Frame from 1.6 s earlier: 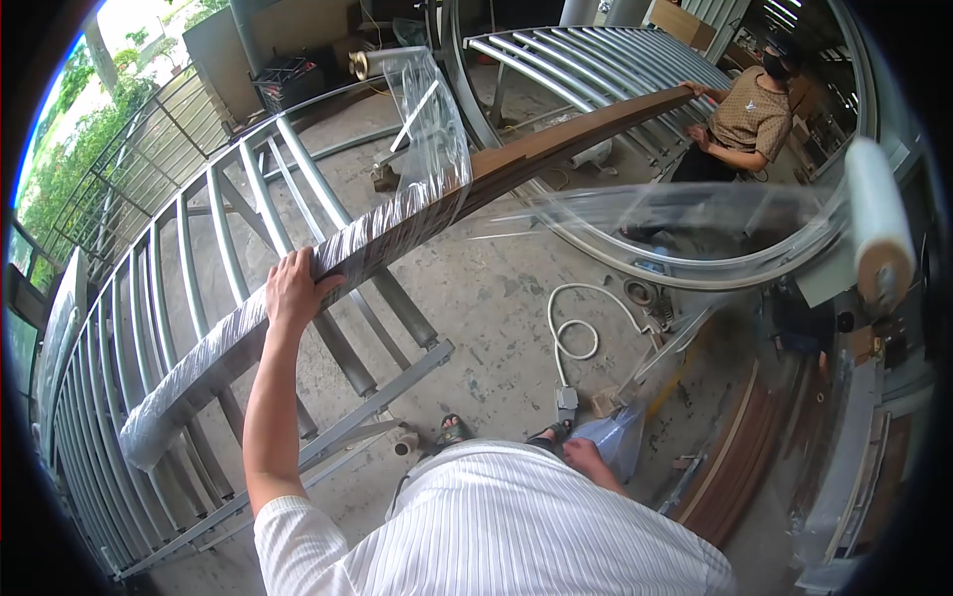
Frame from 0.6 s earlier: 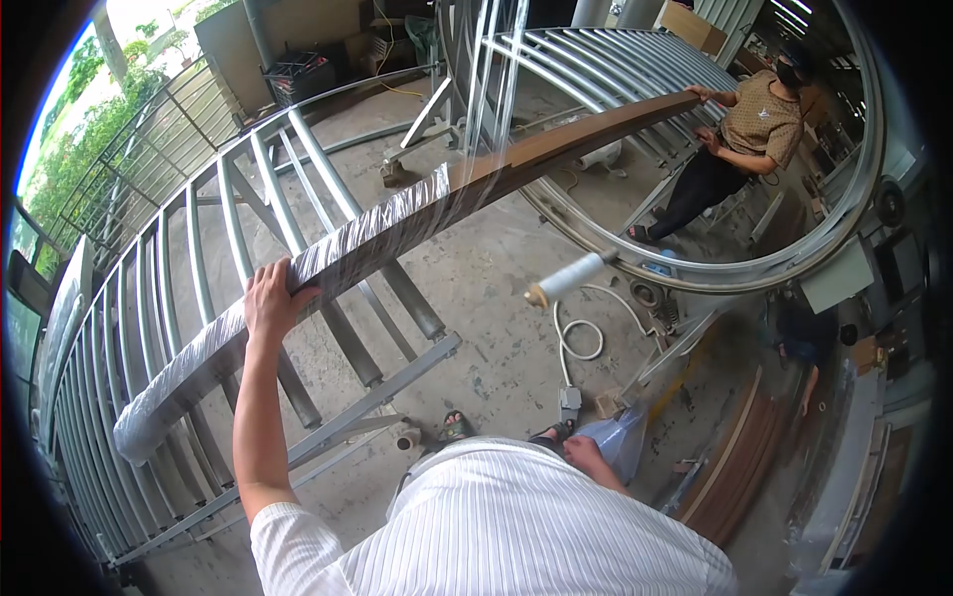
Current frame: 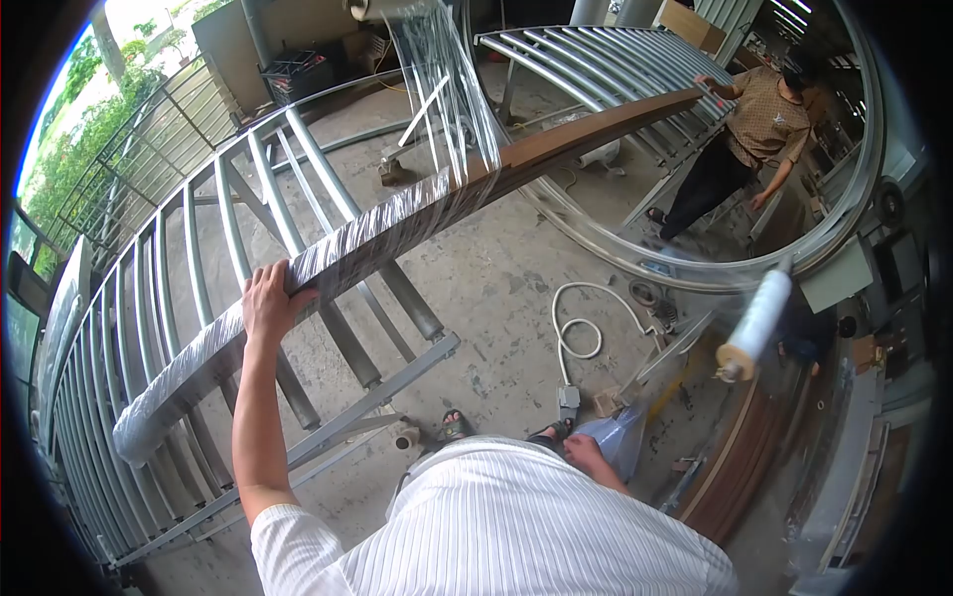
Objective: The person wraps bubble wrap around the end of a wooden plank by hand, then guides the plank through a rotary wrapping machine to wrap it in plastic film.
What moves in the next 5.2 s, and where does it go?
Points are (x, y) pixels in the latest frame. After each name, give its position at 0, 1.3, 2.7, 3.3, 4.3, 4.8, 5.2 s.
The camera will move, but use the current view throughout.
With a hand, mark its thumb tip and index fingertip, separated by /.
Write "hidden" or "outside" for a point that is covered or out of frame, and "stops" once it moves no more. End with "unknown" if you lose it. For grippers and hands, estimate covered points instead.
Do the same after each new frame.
long wooden plank partly wrapped in plastic film: (408, 222) (416, 222) (415, 228) (383, 237) (352, 264) (350, 265) (343, 269)
left hand: (312, 293)/(285, 264) (319, 287)/(293, 261) (319, 294)/(293, 263) (289, 315)/(259, 285) (263, 339)/(237, 309) stops
right hand: (562, 441)/(563, 442) (565, 442)/(567, 442) (566, 447)/(567, 445) (571, 444)/(574, 443) (561, 434)/(563, 433) (557, 432)/(559, 429) (499, 358)/(502, 337)

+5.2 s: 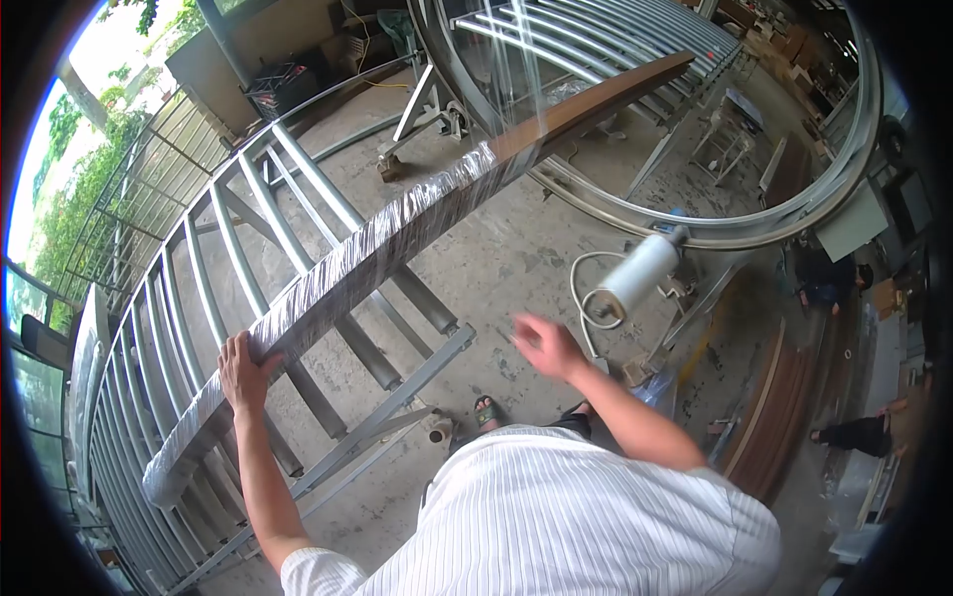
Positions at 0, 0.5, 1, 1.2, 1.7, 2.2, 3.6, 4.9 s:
long wooden plank partly wrapped in plastic film: (348, 274) (355, 270) (361, 266) (372, 256) (383, 247) (365, 265) (363, 265) (337, 292)
left hand: (277, 359)/(245, 334) (279, 358)/(243, 335) (344, 314)/(298, 251) (392, 266)/(355, 219) (377, 280)/(342, 247) (355, 303)/(321, 269) (353, 304)/(320, 265) (332, 332)/(295, 296)
right hand: (518, 343)/(518, 322) (374, 276)/(342, 233) (375, 250)/(357, 229) (375, 246)/(361, 223) (473, 386)/(463, 358) (526, 399)/(524, 381) (570, 412)/(578, 401) (573, 415)/(579, 406)

